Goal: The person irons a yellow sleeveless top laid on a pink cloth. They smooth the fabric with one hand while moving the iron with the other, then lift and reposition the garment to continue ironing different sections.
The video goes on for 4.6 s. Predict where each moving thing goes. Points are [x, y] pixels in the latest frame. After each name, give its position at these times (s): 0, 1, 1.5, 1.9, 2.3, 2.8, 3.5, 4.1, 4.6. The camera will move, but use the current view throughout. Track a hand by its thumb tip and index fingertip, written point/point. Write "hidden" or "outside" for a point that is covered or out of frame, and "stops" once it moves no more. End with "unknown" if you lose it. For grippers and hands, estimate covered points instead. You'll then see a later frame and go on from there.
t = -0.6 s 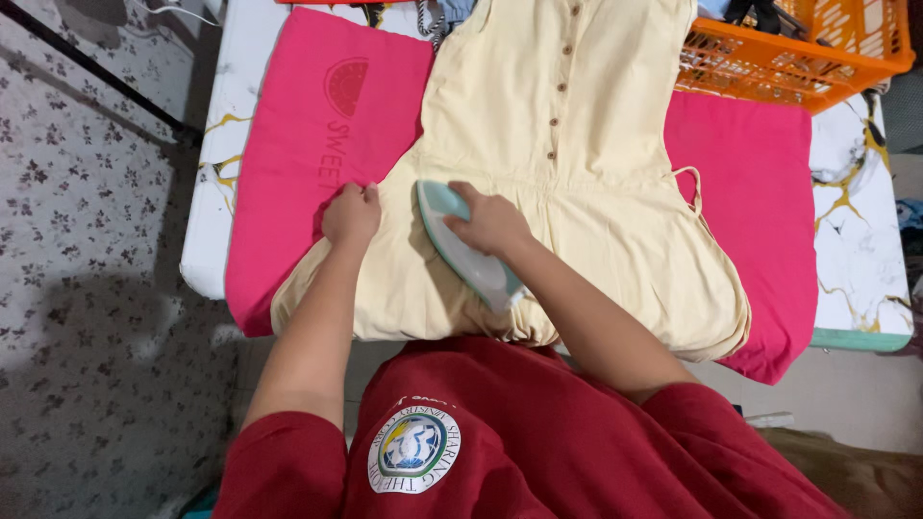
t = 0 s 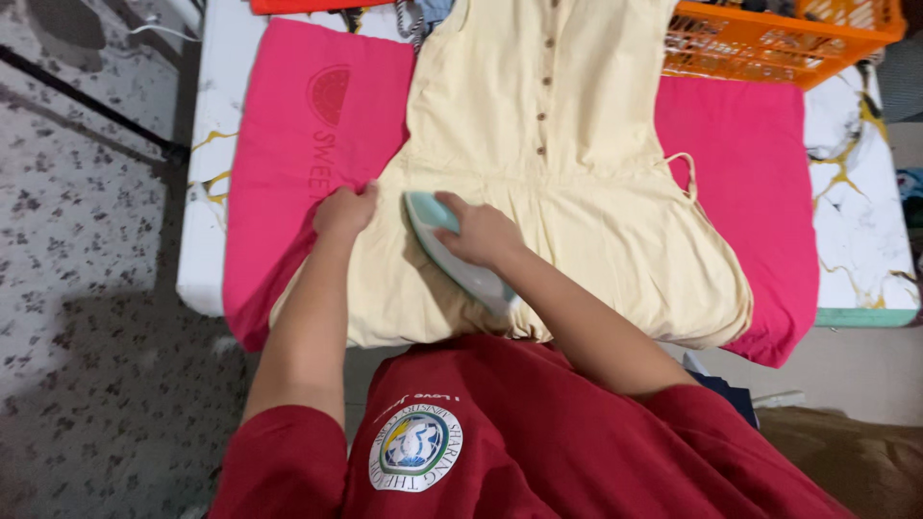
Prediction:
teal and white clothes iron: [456, 251] [494, 252] [493, 228] [473, 209] [454, 202] [454, 205] [471, 214] [452, 203] [458, 203]
left hand: [371, 183]/[350, 203] [398, 182]/[375, 155] [425, 197]/[408, 162] [386, 170]/[379, 168] [381, 164]/[375, 170] [377, 164]/[375, 167] [380, 167]/[376, 168] stops
right hand: [441, 241]/[441, 198] [482, 227]/[491, 191] [481, 211]/[485, 177] [457, 193]/[454, 157] [437, 182]/[434, 148] [435, 186]/[434, 152] [447, 187]/[450, 153] [434, 180]/[434, 147] [437, 181]/[438, 146]

